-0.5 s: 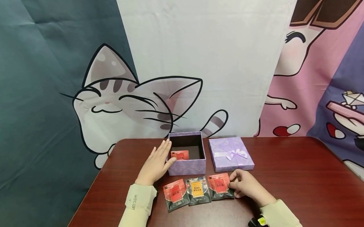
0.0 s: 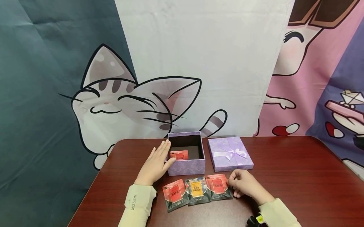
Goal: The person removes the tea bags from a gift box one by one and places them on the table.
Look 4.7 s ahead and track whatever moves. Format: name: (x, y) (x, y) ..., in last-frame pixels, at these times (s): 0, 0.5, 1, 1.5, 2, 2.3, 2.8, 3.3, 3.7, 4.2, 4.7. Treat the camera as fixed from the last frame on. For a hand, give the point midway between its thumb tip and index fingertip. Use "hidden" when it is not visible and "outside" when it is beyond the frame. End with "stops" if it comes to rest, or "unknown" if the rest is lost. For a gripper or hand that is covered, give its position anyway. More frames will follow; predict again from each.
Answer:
right hand: (229, 185) (216, 174) (199, 151) (187, 143) (183, 146) (183, 151) (182, 152) (183, 150) (183, 153) (182, 155) (182, 150)

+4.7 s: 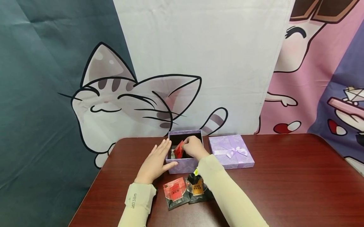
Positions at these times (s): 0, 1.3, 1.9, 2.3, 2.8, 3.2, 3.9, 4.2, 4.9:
red tea bag: (179, 151) (189, 144) (209, 153) (220, 160) (235, 165) (240, 174) (241, 180) stops
right hand: (183, 148) (195, 139) (216, 146) (226, 153) (243, 161) (247, 169) (248, 175) (249, 177) (233, 166)

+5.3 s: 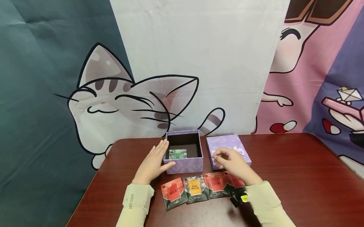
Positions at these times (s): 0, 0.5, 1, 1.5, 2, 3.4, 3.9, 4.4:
green tea bag: (178, 154) (178, 154) (178, 154) (178, 154) (178, 154) (176, 150) (177, 147) (178, 145)
right hand: (214, 159) (196, 147) (183, 142) (181, 148) (183, 151) (182, 147) (181, 141) (181, 137)

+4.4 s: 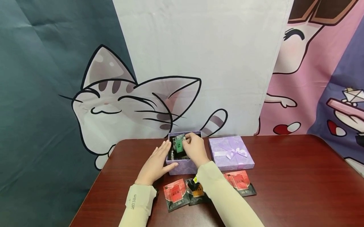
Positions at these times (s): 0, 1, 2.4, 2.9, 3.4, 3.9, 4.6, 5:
green tea bag: (180, 146) (208, 150) (262, 176) (262, 179) stops
right hand: (184, 138) (219, 146) (270, 169) (269, 172) (272, 173) (271, 172) (232, 163) (209, 152)

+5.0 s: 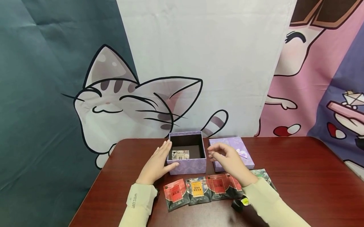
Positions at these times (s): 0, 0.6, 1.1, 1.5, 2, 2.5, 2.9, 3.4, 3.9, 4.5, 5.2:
right hand: (209, 152) (191, 144) (186, 140) (185, 144) (186, 150) stops

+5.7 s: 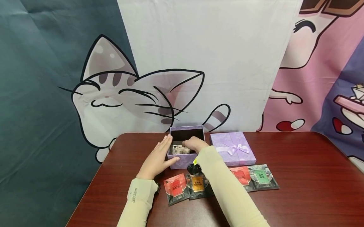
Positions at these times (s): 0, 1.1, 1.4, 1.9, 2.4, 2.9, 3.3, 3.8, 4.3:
beige tea bag: (181, 149) (181, 150) (180, 149) (179, 147) (179, 141) (181, 135) (186, 132) (212, 135) (247, 142)
right hand: (184, 144) (184, 146) (185, 147) (183, 144) (184, 137) (186, 131) (194, 130) (223, 133) (256, 134)

